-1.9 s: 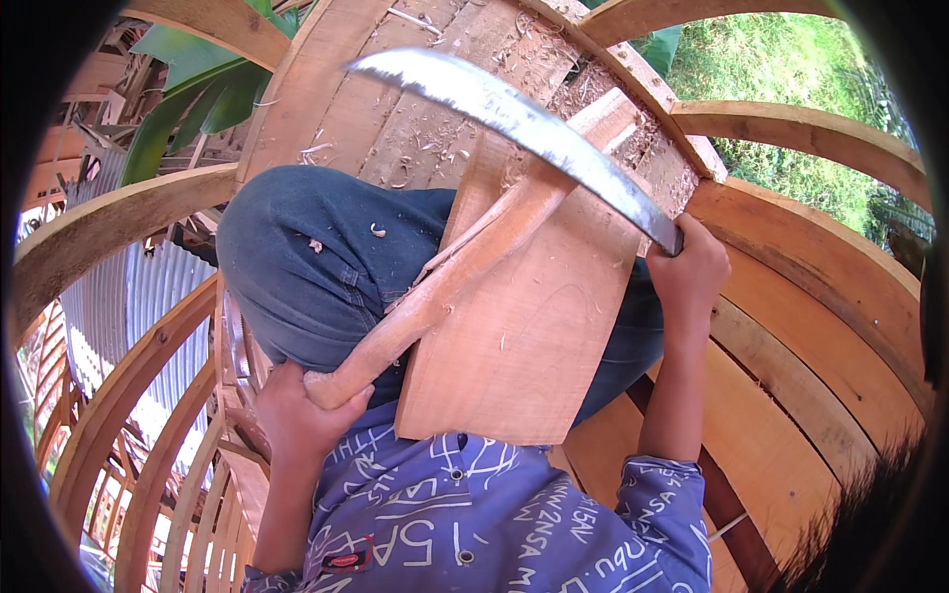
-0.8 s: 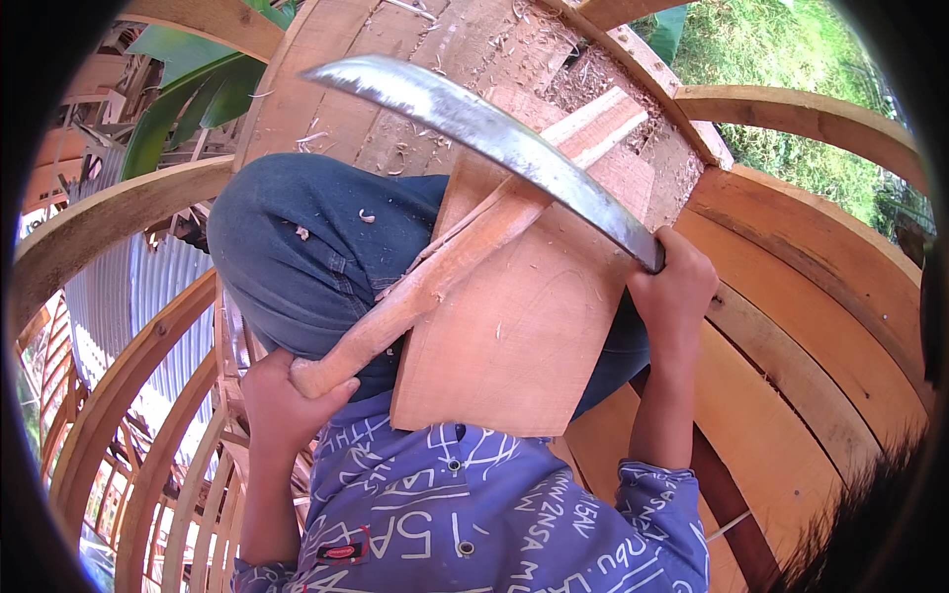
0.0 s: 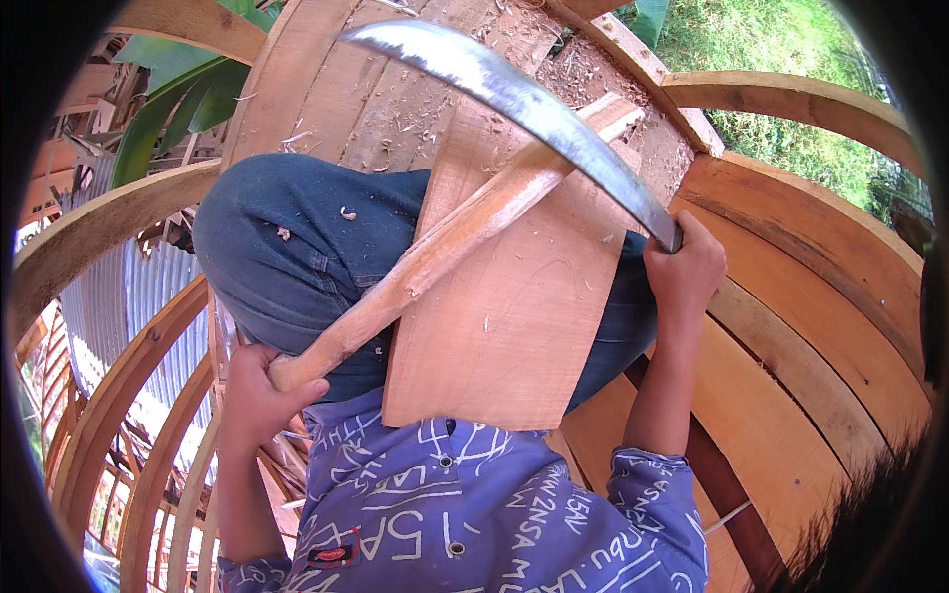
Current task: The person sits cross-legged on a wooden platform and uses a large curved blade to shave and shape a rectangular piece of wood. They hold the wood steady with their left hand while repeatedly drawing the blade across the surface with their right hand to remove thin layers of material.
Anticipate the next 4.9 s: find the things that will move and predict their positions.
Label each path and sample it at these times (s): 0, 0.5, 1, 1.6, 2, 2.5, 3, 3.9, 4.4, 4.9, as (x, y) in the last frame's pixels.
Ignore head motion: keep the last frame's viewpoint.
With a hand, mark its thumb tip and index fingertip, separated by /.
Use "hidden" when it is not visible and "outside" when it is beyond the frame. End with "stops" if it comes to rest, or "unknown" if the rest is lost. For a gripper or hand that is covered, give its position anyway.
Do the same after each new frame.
large curved machete: (571, 139) (682, 100) (633, 143) (603, 165) (593, 152) (595, 62) (562, 50) (557, 54) (649, 36) (507, 142)
long carved wooden stick: (452, 245) (440, 207) (404, 154) (393, 151) (372, 140) (376, 132) (376, 137) (421, 219) (412, 222) (416, 238)
left hand: (322, 382)/(288, 371) (307, 373)/(283, 355) (293, 360)/(287, 364) (311, 349)/(290, 354) (280, 340)/(266, 358) (277, 343)/(263, 359) (278, 343)/(265, 357) (310, 412)/(299, 397) (306, 406)/(308, 396) (306, 403)/(302, 397)
right hand: (661, 229)/(669, 227) (685, 216)/(689, 233) (669, 245)/(675, 248) (651, 242)/(656, 240) (645, 237)/(651, 235) (630, 171)/(633, 167) (600, 158)/(609, 164) (605, 169)/(615, 164) (655, 180)/(658, 198) (617, 224)/(626, 217)

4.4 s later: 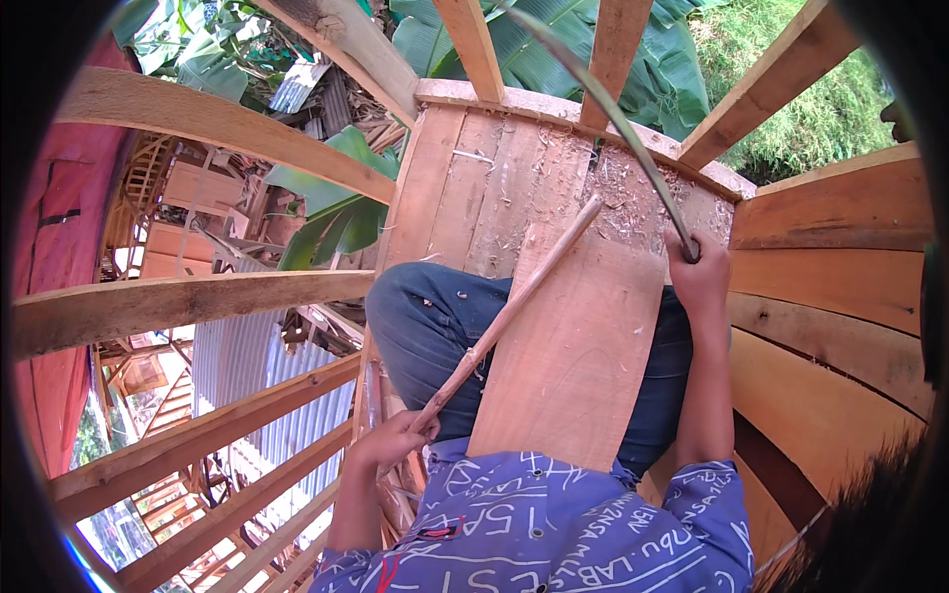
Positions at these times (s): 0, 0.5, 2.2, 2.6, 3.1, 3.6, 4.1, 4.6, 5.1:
large curved machete: (623, 127) (559, 242) (572, 234) (643, 175) (614, 199) (598, 210) (579, 245) (559, 265) (560, 261)
long carved wooden stick: (510, 311) (517, 325) (525, 316) (531, 323) (525, 326) (525, 325) stops
right hand: (668, 237)/(681, 251) (650, 280)/(655, 273) (664, 283)/(668, 272) (698, 252)/(706, 255) (682, 280)/(690, 275) (677, 290)/(682, 277) (671, 289)/(678, 282) (659, 297)/(665, 286) (658, 304)/(664, 293)

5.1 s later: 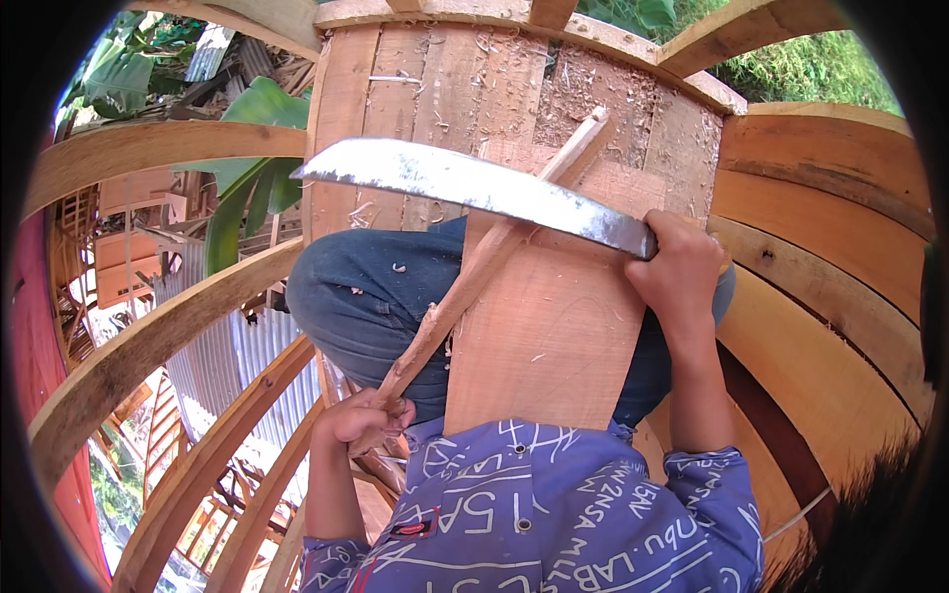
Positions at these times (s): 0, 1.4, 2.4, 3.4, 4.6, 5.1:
large curved machete: (519, 197) (514, 201) (528, 191) (529, 185) (574, 132) (592, 132)
right hand: (648, 244)/(655, 230) (640, 252)/(646, 239) (654, 243)/(657, 226) (652, 239)/(655, 218) (679, 235)/(684, 218) (683, 235)/(687, 222)

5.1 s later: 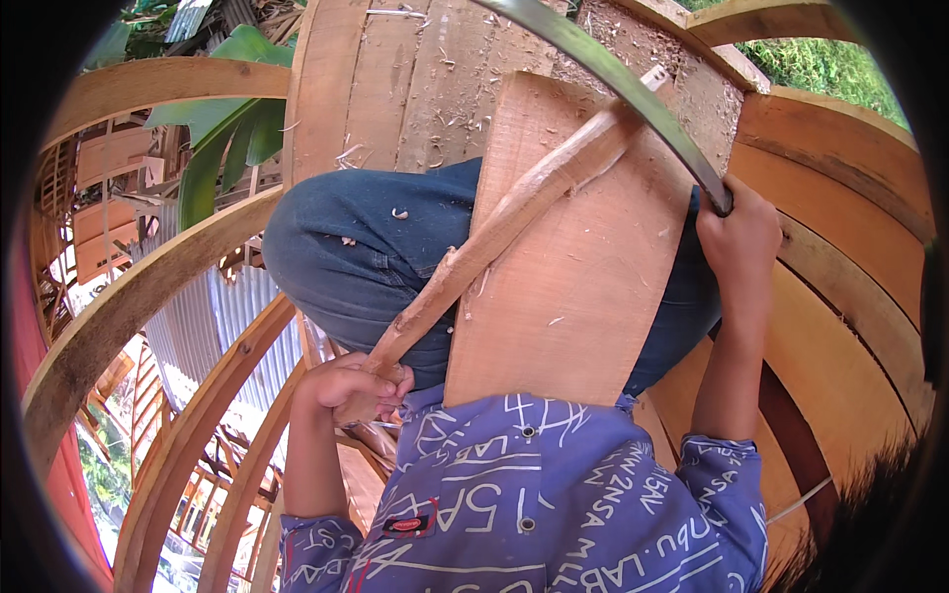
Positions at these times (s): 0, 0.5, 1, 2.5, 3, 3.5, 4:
large curved machete: (626, 86) (573, 105) (555, 127) (658, 89) (606, 114) (636, 86) (666, 84)
right hand: (713, 207)/(717, 195) (690, 216)/(697, 198) (691, 214)/(699, 198) (727, 211)/(733, 202) (723, 199)/(731, 195) (724, 197)/(731, 189) (728, 190)/(734, 183)

